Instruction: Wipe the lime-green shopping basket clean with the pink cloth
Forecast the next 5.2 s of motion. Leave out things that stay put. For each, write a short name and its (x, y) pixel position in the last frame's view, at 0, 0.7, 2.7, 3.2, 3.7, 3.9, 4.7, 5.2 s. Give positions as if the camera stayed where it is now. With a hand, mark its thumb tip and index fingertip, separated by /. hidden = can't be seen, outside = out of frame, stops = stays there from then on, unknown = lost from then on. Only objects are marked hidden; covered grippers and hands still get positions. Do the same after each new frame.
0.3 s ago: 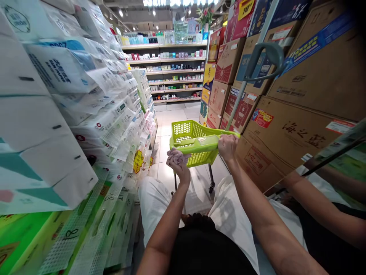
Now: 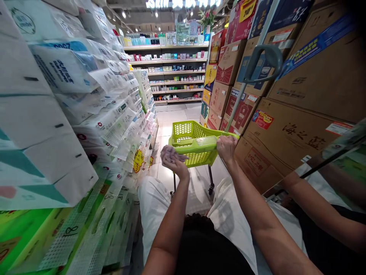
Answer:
pink cloth: (172, 155) (184, 159) hidden (180, 168) (186, 149) (180, 146) (181, 146) (178, 149)
left hand: (172, 154)/(167, 152) (182, 159)/(178, 154) unknown
right hand: (220, 139)/(218, 143) (210, 140)/(206, 141) (215, 143)/(210, 141) (216, 143)/(211, 142) (219, 144)/(212, 143) stops

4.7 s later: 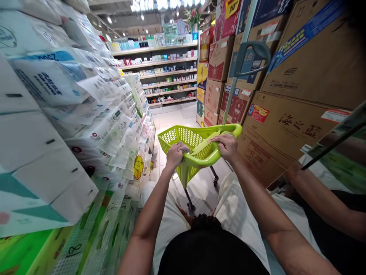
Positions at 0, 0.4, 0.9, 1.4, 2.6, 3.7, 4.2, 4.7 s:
pink cloth: (180, 149) (177, 153) (182, 172) (185, 175) (187, 155) (195, 162) (193, 160) (199, 157)
left hand: (183, 152)/(192, 151) (180, 159)/(182, 152) (189, 172)/(186, 170) (195, 179)/(194, 172) (186, 156)/(188, 149) (196, 164)/(196, 159) (192, 163)/(192, 157) (200, 165)/(199, 159)
right hand: (219, 144)/(211, 143) (219, 144)/(211, 143) (219, 144)/(210, 142) (217, 144)/(208, 140) (222, 141)/(215, 142) (227, 144)/(225, 154) stops

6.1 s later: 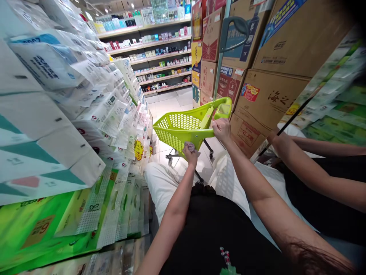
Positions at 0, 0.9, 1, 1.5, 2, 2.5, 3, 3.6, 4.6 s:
lime-green shopping basket cart: (184, 128) (180, 120) (179, 118) (177, 118) (177, 123) (180, 125) stops
pink cloth: (190, 148) (188, 146) (188, 146) (187, 144) (186, 145) (185, 141) (183, 136) (183, 133) (188, 126)
right hand: (213, 123)/(216, 130) (211, 123)/(214, 131) (208, 124)/(212, 131) (203, 124)/(207, 130) (204, 125)/(207, 131) (206, 124)/(210, 129) (208, 122)/(212, 128) (209, 122)/(212, 127) (211, 119)/(213, 124)

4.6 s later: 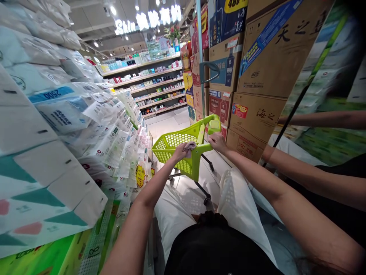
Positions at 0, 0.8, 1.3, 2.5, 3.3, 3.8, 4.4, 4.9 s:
lime-green shopping basket cart: (182, 149) (181, 149) (182, 149) (180, 155) (178, 152) (179, 151) (179, 147) (177, 143)
pink cloth: (189, 147) (189, 149) (191, 149) (186, 149) (190, 148) (197, 140) (199, 134) (197, 128)
left hand: (188, 149)/(190, 149) (185, 153)/(190, 146) (189, 153)/(193, 147) (184, 151)/(187, 146) (187, 153)/(192, 146) (194, 142)/(199, 139) (195, 138)/(198, 133) (197, 131)/(198, 127)

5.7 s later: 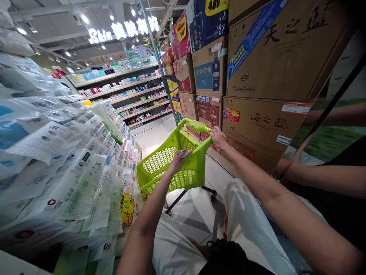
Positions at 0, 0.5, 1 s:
lime-green shopping basket cart: (173, 165) (177, 167) (184, 173)
pink cloth: (185, 154) (202, 145) (191, 137)
left hand: (183, 158)/(188, 152) (202, 150)/(205, 142) (192, 143)/(191, 136)
right hand: (211, 132)/(207, 133) (214, 127)/(212, 129) (215, 126)/(212, 126)

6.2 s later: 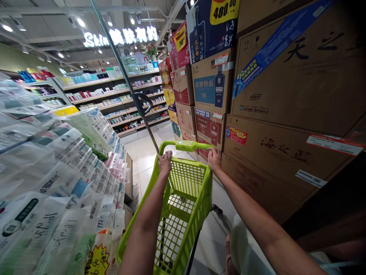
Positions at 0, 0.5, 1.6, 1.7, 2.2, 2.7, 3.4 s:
lime-green shopping basket cart: (172, 206) (174, 207) (179, 203) (176, 203) (179, 203) (180, 209) (182, 209)
pink cloth: (168, 155) (199, 165) (213, 185) (211, 185) (205, 207) (202, 206) (214, 196)
left hand: (168, 162)/(169, 154) (198, 173)/(202, 163) (210, 192)/(218, 190) (211, 192)/(218, 190) (202, 213)/(211, 206) (200, 213)/(202, 197) (216, 203)/(215, 191)
right hand: (211, 152)/(207, 150) (210, 151)/(208, 149) (219, 151)/(217, 146) (221, 152)/(218, 148) (225, 159)/(219, 155) (224, 167)/(219, 165) (223, 166)/(218, 165)

